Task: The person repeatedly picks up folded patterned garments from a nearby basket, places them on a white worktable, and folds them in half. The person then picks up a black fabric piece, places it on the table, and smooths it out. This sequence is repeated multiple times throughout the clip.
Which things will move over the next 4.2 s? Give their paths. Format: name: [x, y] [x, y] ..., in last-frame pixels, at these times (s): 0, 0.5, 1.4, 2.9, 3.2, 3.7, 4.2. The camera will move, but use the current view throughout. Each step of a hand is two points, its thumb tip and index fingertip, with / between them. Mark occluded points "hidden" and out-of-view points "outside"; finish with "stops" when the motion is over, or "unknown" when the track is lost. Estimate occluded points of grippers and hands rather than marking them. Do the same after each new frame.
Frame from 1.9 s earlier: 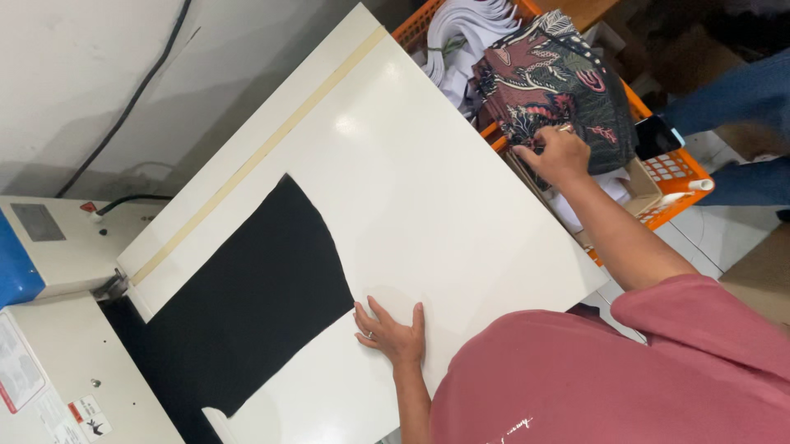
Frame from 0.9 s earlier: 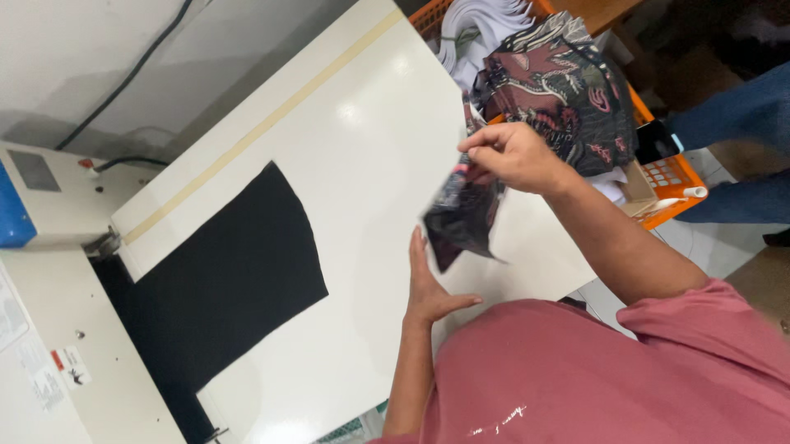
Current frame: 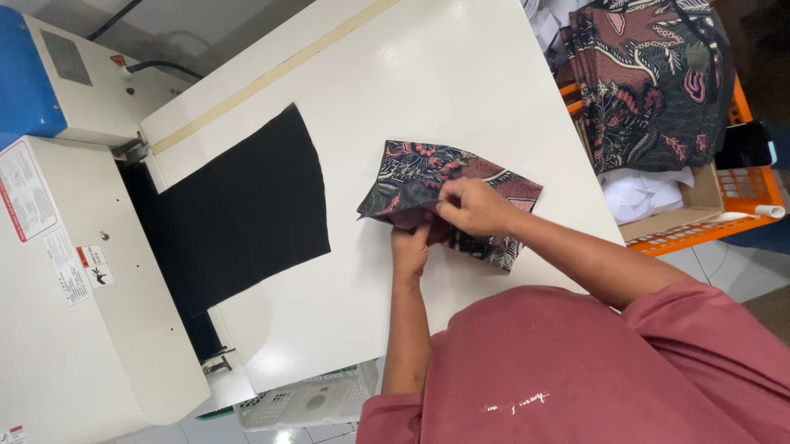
patterned garment panel with black backing: [444, 197] [449, 174] [430, 190] [460, 174] [462, 169] [453, 173] [445, 176]
left hand: [430, 217]/[427, 206] [404, 208]/[372, 197] [505, 184]/[485, 156] [329, 228]/[286, 232] [322, 230]/[279, 235] [322, 225]/[277, 232] [324, 223]/[281, 235]
right hand: [444, 206]/[448, 205] [525, 120]/[524, 125] [492, 127]/[490, 140] [616, 87]/[617, 89] [635, 79]/[639, 82] [507, 123]/[527, 78] [536, 148]/[560, 106]

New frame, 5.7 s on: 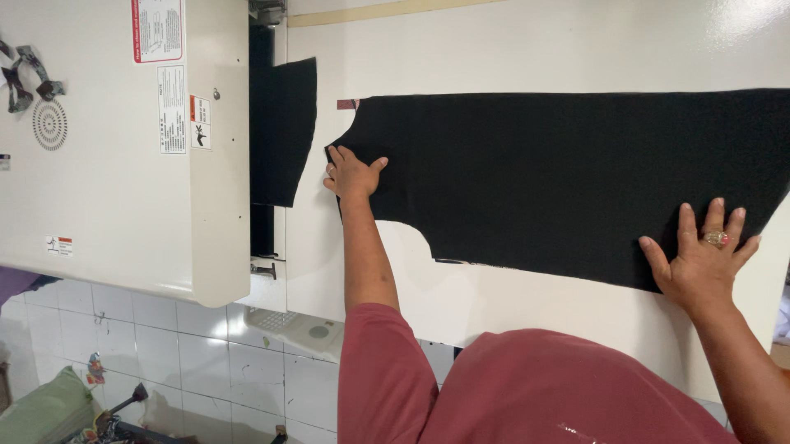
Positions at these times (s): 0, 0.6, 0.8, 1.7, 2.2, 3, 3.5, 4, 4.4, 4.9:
patterned garment panel with black backing: [555, 183] [538, 159] [526, 145] [471, 107] [454, 94] [445, 91] [440, 95] [436, 93] [434, 86] [445, 113]
left hand: [385, 160]/[340, 148] [376, 146]/[328, 129] [369, 140]/[325, 126] [336, 126]/[297, 115] [323, 99]/[288, 110] [315, 97]/[273, 104] [307, 96]/[269, 108] [305, 92]/[270, 108] [302, 89]/[281, 97] [384, 97]/[340, 87]
right hand: [649, 244]/[688, 211] [636, 235]/[675, 200] [627, 225]/[664, 193] [578, 195]/[611, 162] [560, 185]/[592, 153] [533, 189]/[562, 152] [546, 204]/[569, 163] [523, 192]/[551, 158] [522, 183]/[548, 154] [577, 206]/[605, 170]

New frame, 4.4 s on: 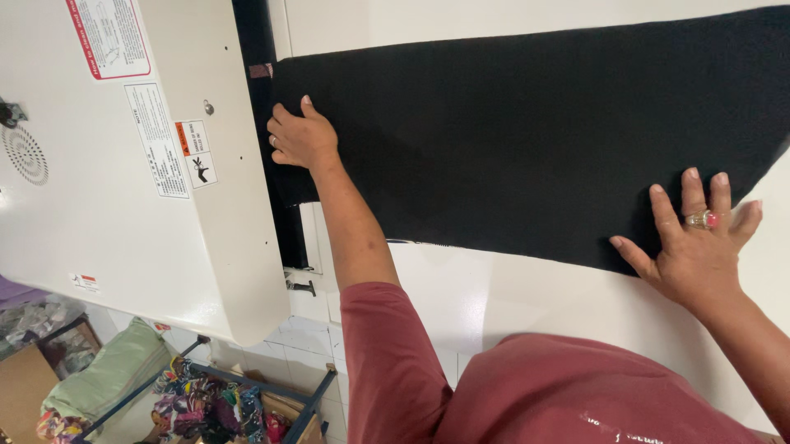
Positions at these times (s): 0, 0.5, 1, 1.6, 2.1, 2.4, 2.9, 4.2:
patterned garment panel with black backing: [513, 146] [522, 158] [749, 392] [729, 431] outside stops
patterned garment panel with black backing: hidden hidden hidden outside outside outside outside [683, 307]
left hand: [305, 99]/[278, 107] [418, 110]/[357, 99] [652, 232]/[597, 173] [636, 255]/[578, 206] [654, 312]/[615, 253] [648, 314]/[620, 258] [733, 393]/[731, 298] [602, 279]/[618, 273]
right hand: [622, 247]/[656, 197] [677, 241]/[723, 198] outside outside outside outside outside [644, 303]/[636, 304]

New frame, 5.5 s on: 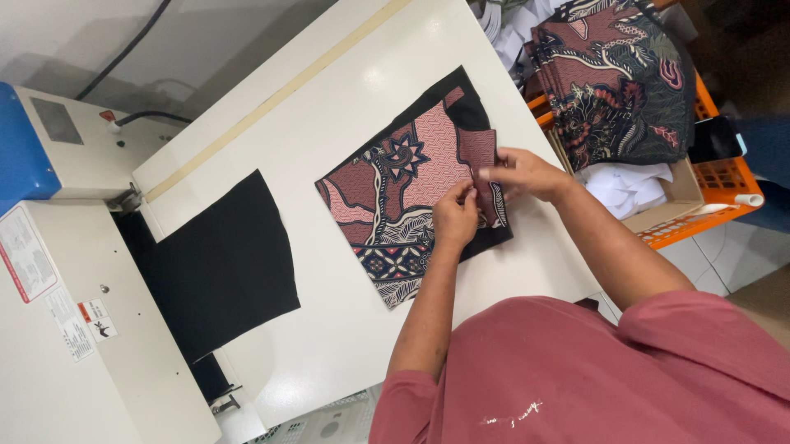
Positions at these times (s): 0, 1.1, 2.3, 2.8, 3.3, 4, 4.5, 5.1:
patterned garment panel with black backing: [413, 185] [401, 182] [400, 202] [403, 197] [402, 201] [384, 208] [378, 206] [377, 198]
left hand: [474, 190]/[471, 180] [442, 183]/[446, 195] [333, 265]/[305, 269] [334, 264]/[304, 265] [331, 264]/[298, 268] [303, 253]/[268, 263] [313, 246]/[275, 257] [314, 237]/[269, 250]
right hand: [487, 169]/[482, 165] [481, 117]/[484, 126] [497, 199]/[496, 181] [507, 176]/[510, 154] [518, 191]/[525, 177] [483, 151]/[496, 107] [475, 137]/[487, 93] [542, 140]/[561, 110]

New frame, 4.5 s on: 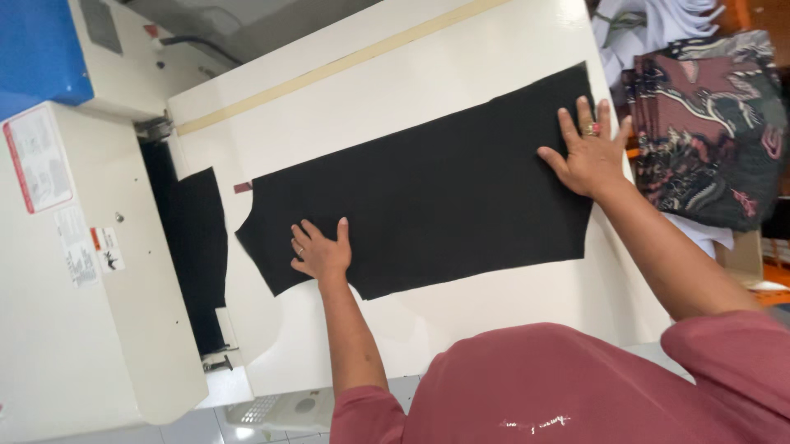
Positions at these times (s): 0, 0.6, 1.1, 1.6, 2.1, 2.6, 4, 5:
patterned garment panel with black backing: [426, 197] [424, 190] [409, 188] [393, 189] [382, 187] [370, 188] [323, 205] [275, 214]
patterned garment panel with black backing: [710, 130] hidden hidden hidden hidden hidden hidden [698, 106]
left hand: [345, 221]/[302, 222] [349, 213]/[298, 214] [338, 207]/[285, 212] [340, 206]/[284, 209] [326, 206]/[271, 209] [317, 207]/[262, 209] [456, 170]/[407, 125] [463, 241]/[415, 197]
right hand: [541, 153]/[564, 111] [605, 172]/[633, 147] [604, 170]/[628, 155] [609, 171]/[636, 161] [615, 171]/[644, 165] [623, 171]/[634, 184] [614, 174]/[643, 146] [631, 117]/[641, 119]

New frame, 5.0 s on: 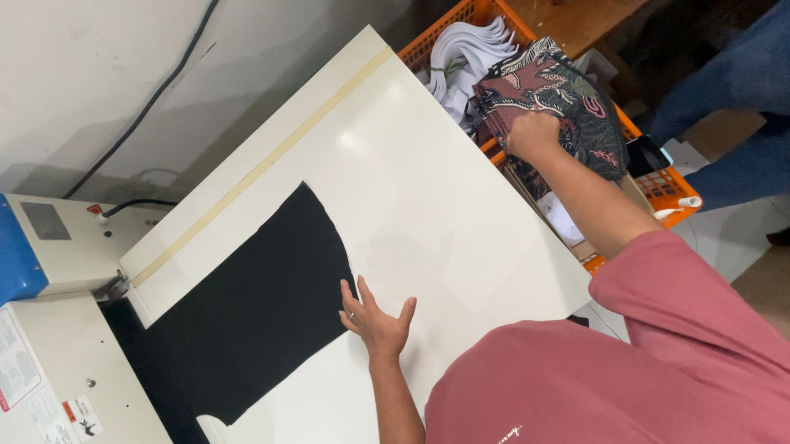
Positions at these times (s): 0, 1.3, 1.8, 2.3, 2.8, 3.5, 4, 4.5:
patterned garment panel with black backing: [555, 109] [449, 255] [425, 231] [431, 242] [438, 265] [454, 248] [406, 274] [400, 259]
left hand: [416, 300]/[360, 280] [400, 236]/[389, 214] [428, 270]/[386, 251] [464, 294]/[421, 269] [376, 255]/[380, 256] [337, 298]/[332, 303] [239, 401]/[236, 407] [264, 363]/[263, 366]
right hand: [514, 135]/[523, 134] [450, 299]/[444, 285] [486, 234]/[486, 223] [484, 212]/[476, 203] [413, 229]/[406, 230] [536, 163]/[538, 158] [489, 158]/[500, 126] [359, 209]/[351, 189]

